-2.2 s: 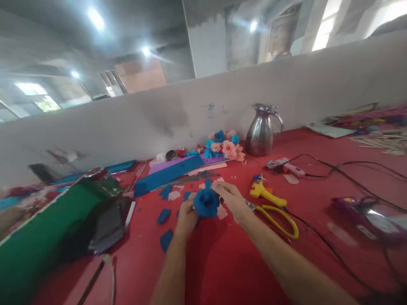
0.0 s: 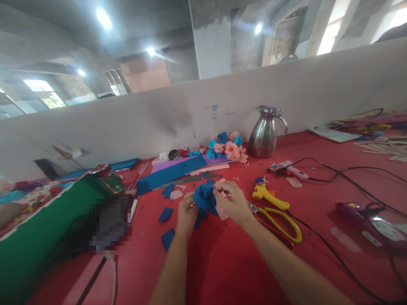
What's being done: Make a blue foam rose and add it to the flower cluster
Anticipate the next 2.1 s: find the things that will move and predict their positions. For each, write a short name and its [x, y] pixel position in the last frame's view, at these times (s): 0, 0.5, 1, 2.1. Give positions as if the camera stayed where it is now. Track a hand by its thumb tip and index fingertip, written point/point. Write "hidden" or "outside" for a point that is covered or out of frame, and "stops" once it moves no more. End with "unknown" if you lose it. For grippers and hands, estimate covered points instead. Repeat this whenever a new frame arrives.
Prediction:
blue foam rose: [204, 197] [202, 195] [197, 196] [195, 193]
right hand: [216, 191]/[216, 198] [217, 191]/[218, 200] [208, 196]/[208, 204] [206, 203]/[200, 201]

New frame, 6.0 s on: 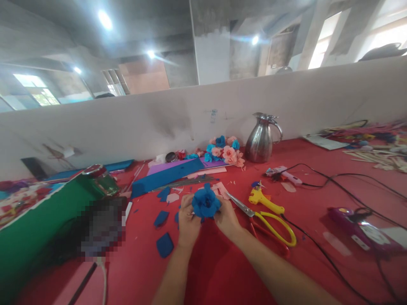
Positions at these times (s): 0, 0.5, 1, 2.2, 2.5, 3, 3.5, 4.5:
blue foam rose: [205, 202] [200, 202] [209, 201] [202, 204] [205, 201] [206, 200] [205, 198] [200, 196]
left hand: [203, 206]/[205, 214] [201, 203]/[201, 210] [206, 204]/[206, 201] [200, 204]/[200, 207] [202, 207]/[203, 210] [203, 207]/[205, 207] [207, 206]/[208, 206] [204, 201]/[203, 196]

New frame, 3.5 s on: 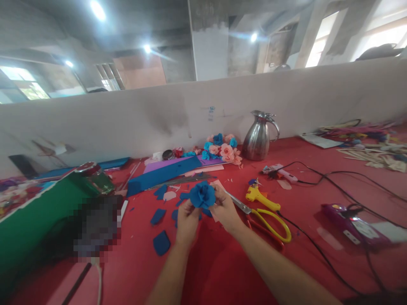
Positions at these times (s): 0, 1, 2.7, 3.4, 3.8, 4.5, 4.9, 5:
blue foam rose: [202, 196] [197, 194] [200, 196] [196, 199] [199, 201] [193, 199] [171, 191] [163, 191]
left hand: [205, 204]/[205, 204] [201, 199]/[200, 194] unknown
right hand: [201, 202]/[204, 204] [209, 207]/[205, 193] [216, 191]/[210, 190] [207, 192]/[208, 198] [209, 191]/[212, 200] [216, 186]/[217, 195] [213, 191]/[210, 196] [209, 201]/[202, 200]

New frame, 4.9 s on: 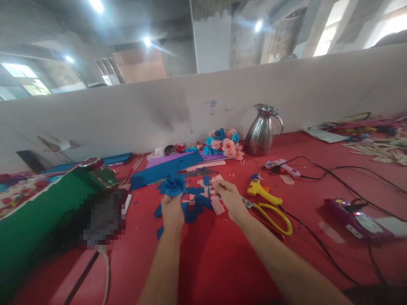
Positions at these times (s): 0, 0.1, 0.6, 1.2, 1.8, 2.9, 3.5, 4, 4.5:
blue foam rose: [172, 185] [164, 184] [214, 199] [164, 184] [166, 184] [187, 189] [187, 182] [195, 188] [196, 189]
blue foam petal: hidden hidden hidden hidden [202, 189] [203, 191] [217, 181] [213, 182] [213, 183]
left hand: [183, 186]/[181, 188] [175, 185]/[175, 186] [205, 204]/[212, 207] [170, 186]/[173, 189] [177, 186]/[178, 191] [201, 192]/[197, 190] [195, 186]/[198, 189] [203, 192]/[203, 190] unknown
right hand: [214, 185]/[211, 190] [210, 195]/[203, 194] [203, 215]/[198, 218] [186, 213]/[185, 214] [204, 195]/[206, 190] [205, 194]/[207, 197] [216, 183]/[217, 181] [213, 185]/[215, 185] [213, 184]/[211, 187]

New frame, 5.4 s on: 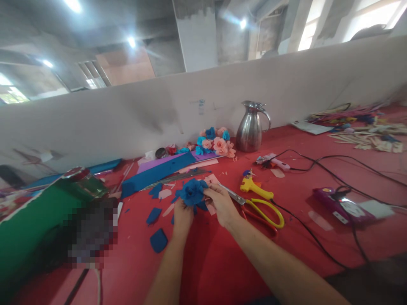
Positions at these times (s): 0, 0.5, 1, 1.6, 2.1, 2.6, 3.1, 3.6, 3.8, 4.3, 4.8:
blue foam rose: [192, 192] [194, 193] [178, 187] [189, 190] [188, 189] [190, 190] [192, 190] [194, 191] [194, 191] [194, 191] [189, 189]
left hand: [197, 198]/[197, 202] [196, 201]/[199, 199] [189, 191]/[191, 192] [195, 195]/[196, 196] [193, 198]/[196, 193] unknown
right hand: [202, 190]/[200, 193] [207, 183]/[204, 189] [203, 187]/[206, 190] [206, 183]/[209, 184] [204, 186]/[204, 186] [204, 186]/[202, 189] [210, 183]/[202, 186] [212, 183]/[204, 187] [212, 183]/[205, 189] [211, 185]/[203, 185] [205, 185]/[206, 188]

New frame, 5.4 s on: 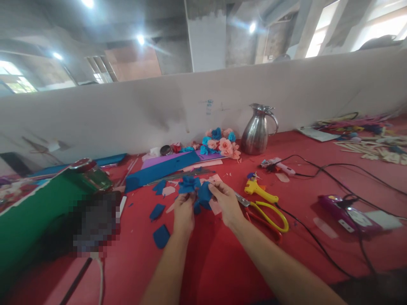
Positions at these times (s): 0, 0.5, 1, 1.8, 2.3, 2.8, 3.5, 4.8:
blue foam rose: [189, 184] [189, 186] [183, 188] [184, 192] [201, 195] [204, 196] [205, 196] [188, 189]
blue foam petal: [205, 192] [200, 189] [195, 185] [194, 187] [208, 200] [212, 201] [213, 204] [199, 193]
yellow hot glue gun: [258, 190] [258, 190] [258, 190] [255, 186] [254, 218] [243, 224] [245, 220] [256, 186]
left hand: [198, 191]/[196, 192] [202, 190]/[202, 189] [204, 194]/[200, 191] [209, 199]/[204, 200] [217, 210]/[212, 206] [218, 211]/[214, 208] [218, 218]/[214, 207] [204, 198]/[203, 196]
right hand: [209, 185]/[209, 188] [203, 193]/[204, 195] [206, 200]/[202, 190] [262, 196]/[260, 189] [248, 228]/[249, 227] [237, 232]/[250, 245] [239, 229]/[251, 242] [257, 191]/[258, 185]

